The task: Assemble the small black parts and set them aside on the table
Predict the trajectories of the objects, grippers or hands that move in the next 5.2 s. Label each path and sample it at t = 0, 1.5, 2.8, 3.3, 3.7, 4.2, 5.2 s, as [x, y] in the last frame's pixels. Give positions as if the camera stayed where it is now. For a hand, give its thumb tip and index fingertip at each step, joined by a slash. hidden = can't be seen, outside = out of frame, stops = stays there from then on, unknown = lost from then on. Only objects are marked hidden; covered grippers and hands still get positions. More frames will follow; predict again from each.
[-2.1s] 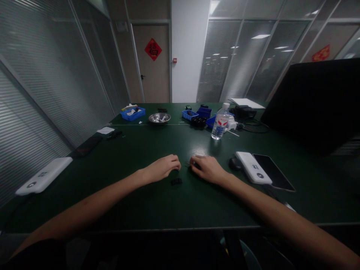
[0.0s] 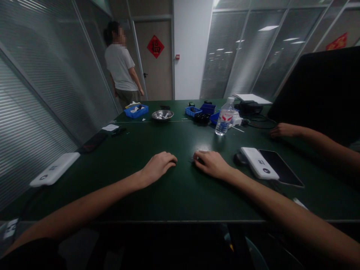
small black plastic part with green piece: hidden [120, 143] [120, 143] hidden hidden hidden [146, 142]
left hand: [173, 165]/[177, 162] [122, 144]/[124, 141] [122, 144]/[125, 143] [121, 144]/[126, 143] [122, 144]/[125, 144] [121, 143]/[123, 143] [144, 145]/[147, 144]

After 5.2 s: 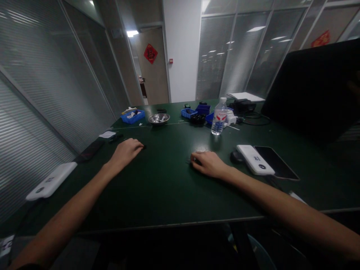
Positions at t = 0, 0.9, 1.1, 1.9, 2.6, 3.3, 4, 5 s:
small black plastic part with green piece: [143, 147] [175, 168] [176, 170] [180, 169] [181, 169] [179, 171] [179, 171] [119, 148]
small thin metal-tipped hand tool: [191, 162] [188, 170] [188, 170] [188, 169] [188, 168] [188, 165] [193, 159] [192, 159]
left hand: [142, 150]/[144, 148] [179, 173]/[181, 168] [179, 174]/[183, 170] [179, 170]/[184, 165] [181, 172]/[186, 167] [179, 169]/[184, 166] [174, 165]/[179, 162] [123, 150]/[123, 148]
right hand: [194, 164]/[194, 162] [191, 172]/[191, 171] [190, 173]/[190, 172] [189, 171]/[189, 171] [187, 171]/[187, 170] [192, 168]/[193, 167] [196, 161]/[197, 161] [196, 161]/[196, 161]

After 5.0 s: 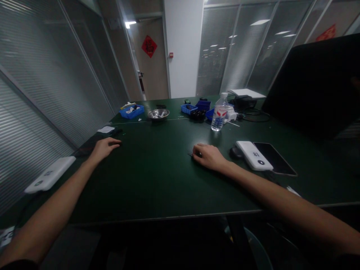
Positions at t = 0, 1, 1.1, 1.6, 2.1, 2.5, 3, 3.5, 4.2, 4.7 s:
small black plastic part with green piece: [118, 143] [111, 143] [112, 143] hidden hidden hidden [153, 146] [177, 164] stops
small thin metal-tipped hand tool: [192, 154] [193, 155] [193, 155] [193, 155] [193, 155] [193, 155] [192, 155] [192, 155] [189, 163] [188, 164]
left hand: [122, 145]/[122, 143] [113, 144]/[116, 141] [112, 143]/[116, 141] [114, 144]/[113, 142] [112, 144]/[114, 144] [113, 144]/[113, 145] [151, 147]/[152, 146] [180, 166]/[181, 166] stops
right hand: [195, 157]/[196, 156] [195, 156]/[196, 156] [195, 156]/[196, 156] [194, 156]/[196, 156] [195, 157]/[196, 156] [195, 157]/[196, 156] [195, 157]/[196, 156] [195, 157]/[196, 156] [190, 165]/[191, 164] [190, 167]/[190, 166]

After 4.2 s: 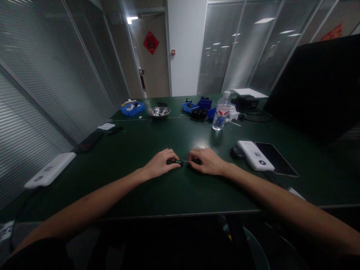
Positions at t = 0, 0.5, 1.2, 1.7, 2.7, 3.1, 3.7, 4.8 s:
small black plastic part with green piece: [176, 162] [177, 163] [181, 164] [183, 165] [181, 164] [181, 164] [181, 165] [167, 156]
small thin metal-tipped hand tool: [189, 161] [188, 163] [189, 162] [188, 164] [188, 159] [187, 159] [193, 155] [193, 155]
left hand: [180, 166]/[179, 164] [181, 167]/[182, 164] [181, 166]/[187, 161] [182, 168]/[188, 164] [183, 167]/[188, 159] [183, 164]/[187, 160] [170, 153]/[181, 150] [167, 158]/[171, 153]
right hand: [191, 164]/[192, 163] [190, 166]/[191, 164] [189, 166]/[189, 164] [189, 167]/[188, 166] [190, 163]/[189, 162] [190, 163]/[190, 161] [195, 156]/[197, 156] [195, 156]/[197, 156]

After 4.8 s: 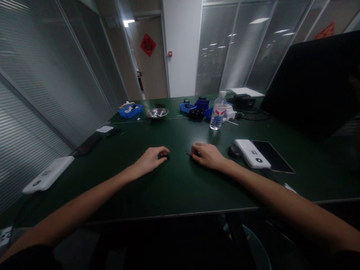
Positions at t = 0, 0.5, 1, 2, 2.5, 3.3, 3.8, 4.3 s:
small black plastic part with green piece: [165, 157] [109, 141] [109, 143] [108, 142] [110, 140] [126, 139] [157, 147] [161, 148]
small thin metal-tipped hand tool: [191, 154] [191, 154] [191, 155] [191, 153] [189, 152] [183, 148] [177, 149] [172, 152]
left hand: [165, 159]/[168, 153] [110, 145]/[112, 140] [110, 145]/[111, 141] [110, 143]/[110, 142] [109, 141]/[108, 142] [122, 139]/[125, 140] [154, 148]/[158, 148] [159, 151]/[162, 151]
right hand: [193, 156]/[194, 155] [193, 156]/[194, 155] [193, 156]/[194, 156] [192, 154]/[194, 155] [191, 153]/[192, 155] [185, 148]/[186, 150] [178, 149]/[179, 151] [173, 152]/[174, 154]

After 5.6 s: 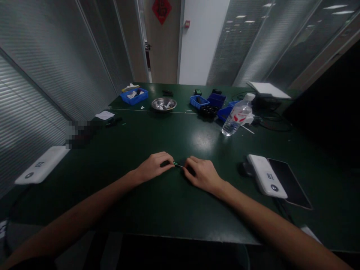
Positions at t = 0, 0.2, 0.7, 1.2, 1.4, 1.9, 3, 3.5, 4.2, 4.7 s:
small black plastic part with green piece: [173, 164] [173, 166] [174, 168] [176, 173] [177, 170] [176, 170] [172, 173] [175, 169] [130, 140] [114, 136]
small thin metal-tipped hand tool: [182, 167] [183, 168] [182, 168] [182, 172] [182, 169] [181, 170] [193, 158] stops
left hand: [173, 167]/[175, 166] [174, 170]/[178, 165] [173, 170]/[178, 167] [174, 174]/[180, 171] [175, 171]/[180, 168] [175, 173]/[180, 168] [170, 177]/[176, 175] [173, 173]/[180, 169] [131, 144]/[133, 138] [117, 137]/[117, 135]
right hand: [185, 169]/[187, 169] [185, 171]/[187, 170] [184, 172]/[185, 170] [183, 175]/[184, 173] [184, 173]/[184, 172] [183, 173]/[182, 172] [195, 159]/[197, 159] stops

